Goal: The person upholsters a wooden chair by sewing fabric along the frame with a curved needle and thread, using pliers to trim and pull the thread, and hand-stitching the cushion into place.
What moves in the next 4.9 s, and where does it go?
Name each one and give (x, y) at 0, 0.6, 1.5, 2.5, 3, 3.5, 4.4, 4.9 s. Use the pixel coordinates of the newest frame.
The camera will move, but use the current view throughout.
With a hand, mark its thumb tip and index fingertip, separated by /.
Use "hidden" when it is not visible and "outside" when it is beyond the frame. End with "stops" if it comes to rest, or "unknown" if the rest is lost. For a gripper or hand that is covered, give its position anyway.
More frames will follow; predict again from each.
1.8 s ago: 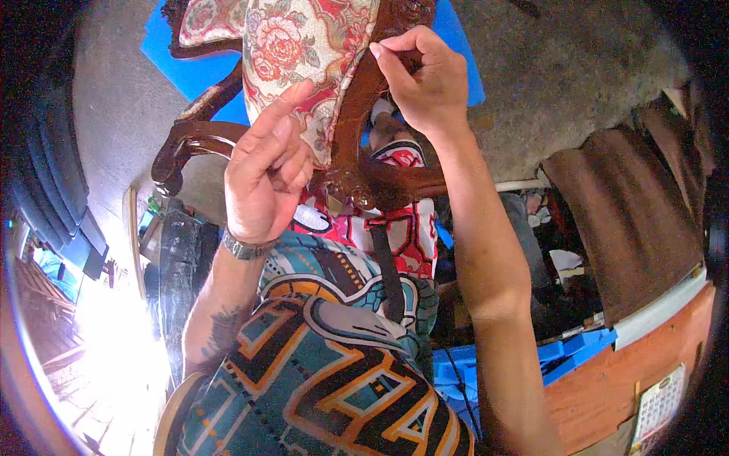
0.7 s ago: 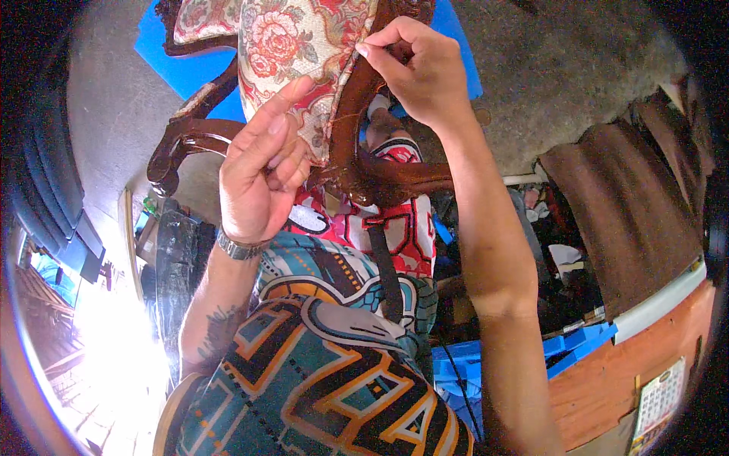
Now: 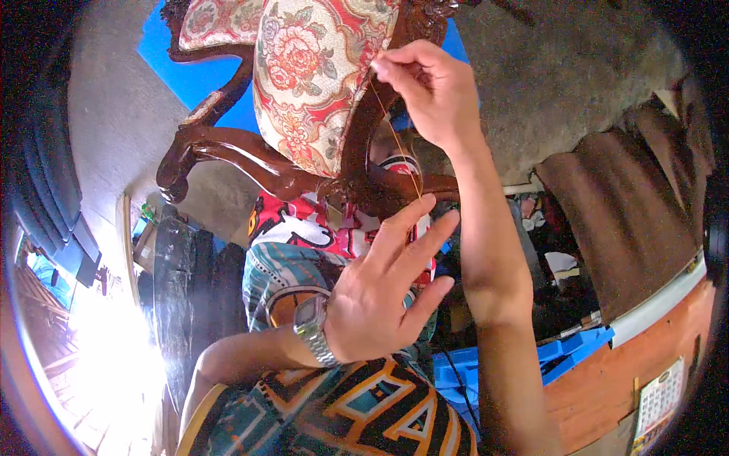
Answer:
curved needle with tan thread: (377, 59) (379, 109) (425, 72) (386, 89) (372, 118) (359, 196) (467, 201) (380, 68)
right hand: (372, 69)/(377, 63) (363, 127)/(371, 113) (389, 113)/(415, 99) (353, 111)/(370, 106) (508, 279)/(497, 289) (456, 309)/(449, 308) (486, 200)/(479, 195) (386, 72)/(401, 71)

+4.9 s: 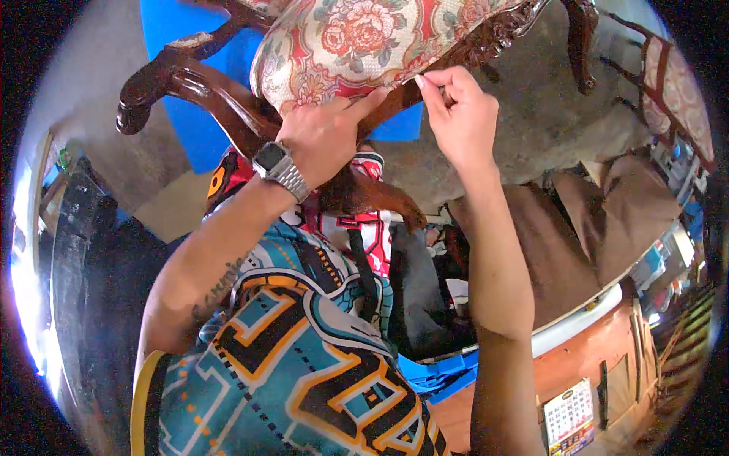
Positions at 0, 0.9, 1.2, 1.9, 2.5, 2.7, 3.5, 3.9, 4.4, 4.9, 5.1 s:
curved needle with tan thread: (417, 76) (416, 73) (415, 77) (411, 84) (407, 89) (404, 85) (408, 89) (417, 83) (411, 90) (412, 85) (402, 77)
left hand: (346, 123)/(380, 90) (362, 113)/(395, 94) (363, 105)/(390, 90) (364, 102)/(388, 91) (357, 95)/(384, 87) (357, 100)/(379, 94) (359, 102)/(383, 99) (353, 106)/(371, 103) (355, 103)/(380, 95) (345, 157)/(347, 97) (352, 263)/(382, 206)
right hand: (420, 81)/(431, 86) (419, 75)/(430, 77) (420, 74)/(431, 79) (419, 80)/(427, 84) (414, 85)/(417, 92) (407, 87)/(419, 93) (414, 93)/(422, 96) (416, 87)/(425, 94) (419, 91)/(423, 96) (416, 87)/(419, 89) (396, 89)/(402, 89)

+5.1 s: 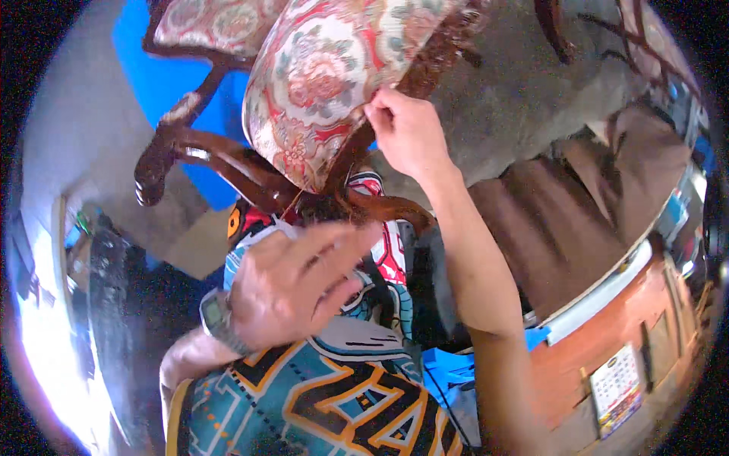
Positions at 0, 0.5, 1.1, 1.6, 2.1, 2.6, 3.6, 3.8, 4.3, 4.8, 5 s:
curved needle with tan thread: (364, 109) (390, 128) (394, 114) (384, 120) (374, 177) (309, 171) (466, 68) outside hidden hidden hidden
right hand: (369, 114)/(375, 112) (362, 143)/(368, 134) (348, 132)/(355, 119) (344, 134)/(356, 122) (389, 246)/(387, 246) (364, 329)/(366, 334) (464, 77)/(470, 78) outside (463, 93)/(489, 68) (457, 283)/(461, 275) (529, 338)/(542, 329)

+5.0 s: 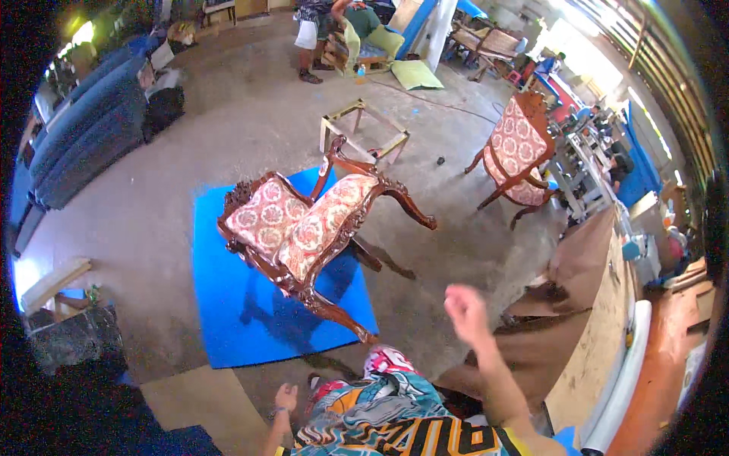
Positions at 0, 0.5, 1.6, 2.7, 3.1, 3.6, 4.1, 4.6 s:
red and black handled pliers: (374, 153) (374, 153) (374, 153) (445, 190) (460, 277) (439, 306) (376, 268) (345, 260)
left hand: (298, 388)/(286, 387) (374, 360)/(366, 364) (401, 168)/(391, 167) (442, 185)/(444, 184) (461, 280)/(455, 269) (431, 315)/(420, 313) (316, 299)/(294, 286) (332, 248)/(328, 222)
right hand: (448, 304)/(451, 294) (644, 207)/(658, 203) (448, 197)/(447, 193) (453, 194)/(451, 196) (469, 267)/(467, 263) (433, 303)/(434, 307) (379, 275)/(379, 273) (358, 272)/(352, 260)

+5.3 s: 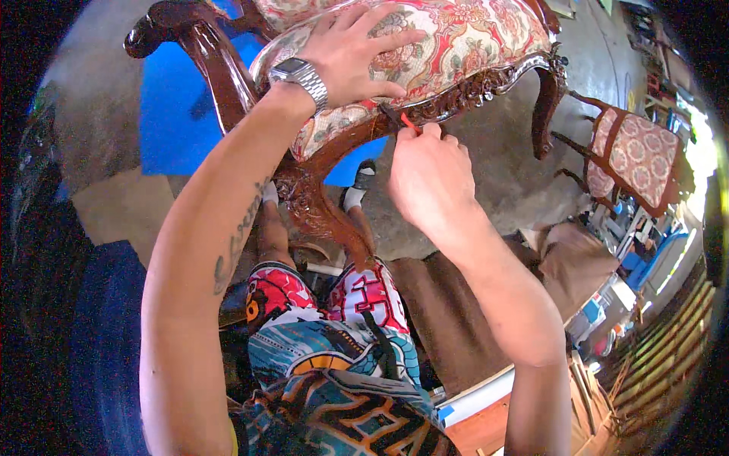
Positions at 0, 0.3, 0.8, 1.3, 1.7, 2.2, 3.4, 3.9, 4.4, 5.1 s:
red and black handled pliers: (400, 120) (380, 110) (392, 125) (396, 126) (396, 139) (404, 181) (409, 126) (411, 126) (403, 113) (391, 129)
left hand: (396, 94)/(421, 32) (397, 85)/(424, 32) (396, 90)/(419, 32) (402, 81)/(425, 32) (404, 94)/(422, 31) (394, 87)/(408, 33) (384, 88)/(407, 34) (387, 90)/(404, 35) (389, 90)/(411, 34) (386, 89)/(412, 34)
right hand: (409, 153)/(417, 142) (381, 154)/(390, 151) (401, 156)/(411, 144) (400, 148)/(410, 135) (395, 156)/(407, 146) (399, 177)/(374, 192) (388, 139)/(373, 161) (385, 136)/(369, 155) (380, 114)/(360, 130) (379, 126)/(365, 162)

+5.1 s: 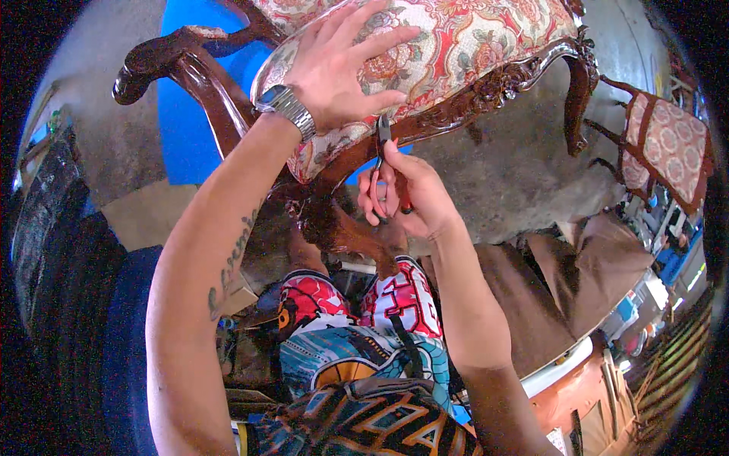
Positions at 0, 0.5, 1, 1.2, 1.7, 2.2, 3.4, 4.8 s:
curved needle with tan thread: hidden hidden hidden hidden hidden hidden (369, 303) (496, 241)
red and black handled pliers: (386, 162) (388, 146) (377, 153) (420, 183) (516, 353) (474, 393) hidden hidden
left hand: (396, 97)/(417, 33) (394, 95)/(414, 34) (405, 87)/(414, 31) (391, 94)/(410, 32) (323, 99)/(334, 12) (298, 186)/(278, 119) (345, 365)/(381, 366) (349, 263)/(400, 240)
right hand: (392, 139)/(380, 178) (381, 153)/(388, 167) (368, 159)/(381, 160) (406, 195)/(412, 195) (519, 347)/(513, 349) (480, 387)/(479, 392) (396, 340)/(411, 331) (588, 348)/(582, 345)

